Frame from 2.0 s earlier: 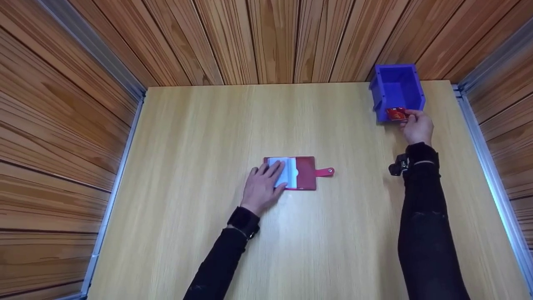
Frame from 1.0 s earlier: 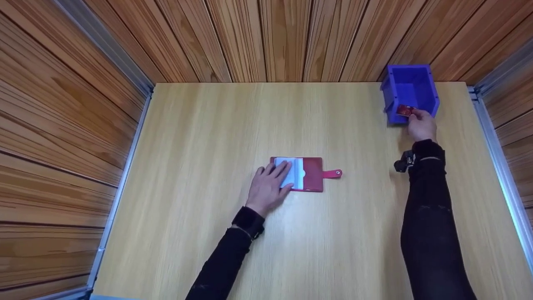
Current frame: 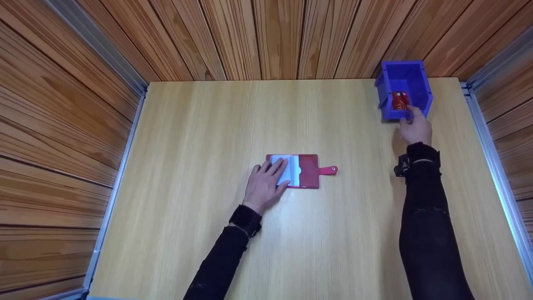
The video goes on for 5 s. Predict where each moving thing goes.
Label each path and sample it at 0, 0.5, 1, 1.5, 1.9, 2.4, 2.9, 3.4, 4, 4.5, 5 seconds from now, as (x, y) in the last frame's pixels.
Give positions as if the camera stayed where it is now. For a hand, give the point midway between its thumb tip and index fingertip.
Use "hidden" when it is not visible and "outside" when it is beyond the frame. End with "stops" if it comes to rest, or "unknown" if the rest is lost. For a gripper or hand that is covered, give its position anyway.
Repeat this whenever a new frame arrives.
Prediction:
left hand: (291, 171) (293, 171) (292, 172) (289, 170) (279, 167) stops
right hand: (409, 112) (374, 123) (308, 156) (292, 174) (285, 176) (289, 175) (291, 177) (300, 175) (307, 176) stops

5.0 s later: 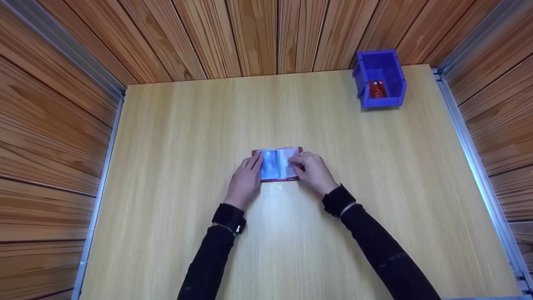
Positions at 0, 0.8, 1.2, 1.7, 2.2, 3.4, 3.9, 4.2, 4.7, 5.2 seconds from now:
blue card: (269, 165) (269, 165) (269, 165) (269, 165) (269, 165) (271, 164) (274, 164) (277, 164) (284, 163) (291, 162)

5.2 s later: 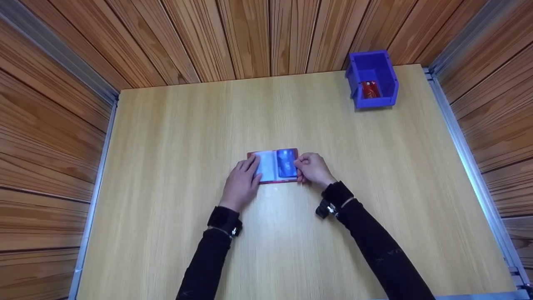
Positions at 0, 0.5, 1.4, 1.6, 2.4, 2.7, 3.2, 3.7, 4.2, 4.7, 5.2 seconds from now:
blue card: (286, 163) (299, 151) (365, 114) (372, 107) (373, 100) (374, 99) (373, 98) (366, 81) stops
right hand: (299, 166) (312, 154) (377, 121) (384, 116) (389, 102) (389, 98) (386, 101) (386, 101) (365, 106) (292, 145) (271, 170)

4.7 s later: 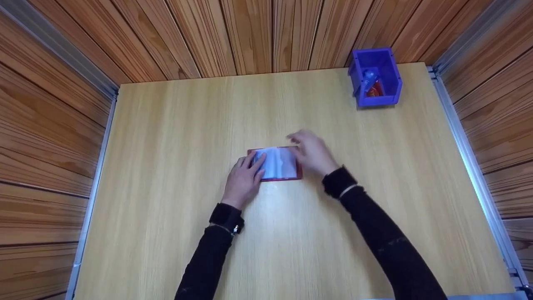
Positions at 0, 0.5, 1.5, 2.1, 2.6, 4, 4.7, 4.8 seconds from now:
right hand: (293, 143) (272, 168) (284, 161) (294, 161) (295, 162) (278, 167) (283, 164) (285, 164)

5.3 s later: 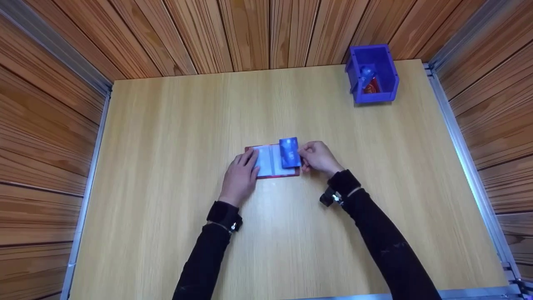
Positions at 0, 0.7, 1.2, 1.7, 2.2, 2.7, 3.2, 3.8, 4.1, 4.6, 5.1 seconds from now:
blue card: (290, 152) (328, 129) (356, 116) (377, 100) (373, 96) (372, 93) (370, 91) (370, 91) (369, 91) (364, 88) (364, 85)
right hand: (302, 154) (342, 130) (369, 120) (391, 100) (389, 96) (389, 95) (385, 102) (377, 103) (373, 102) (371, 102) (335, 114)

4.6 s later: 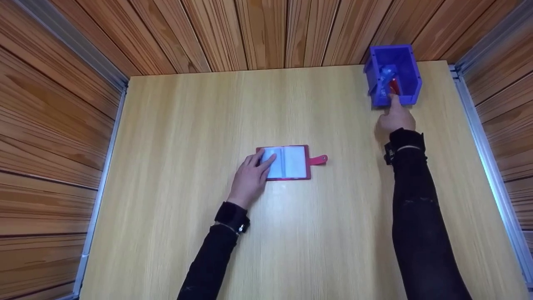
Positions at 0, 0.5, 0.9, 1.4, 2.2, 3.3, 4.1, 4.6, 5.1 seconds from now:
right hand: (390, 106) (351, 117) (289, 157) (279, 168) (281, 170) (275, 171) (280, 168) (289, 168) (298, 168)

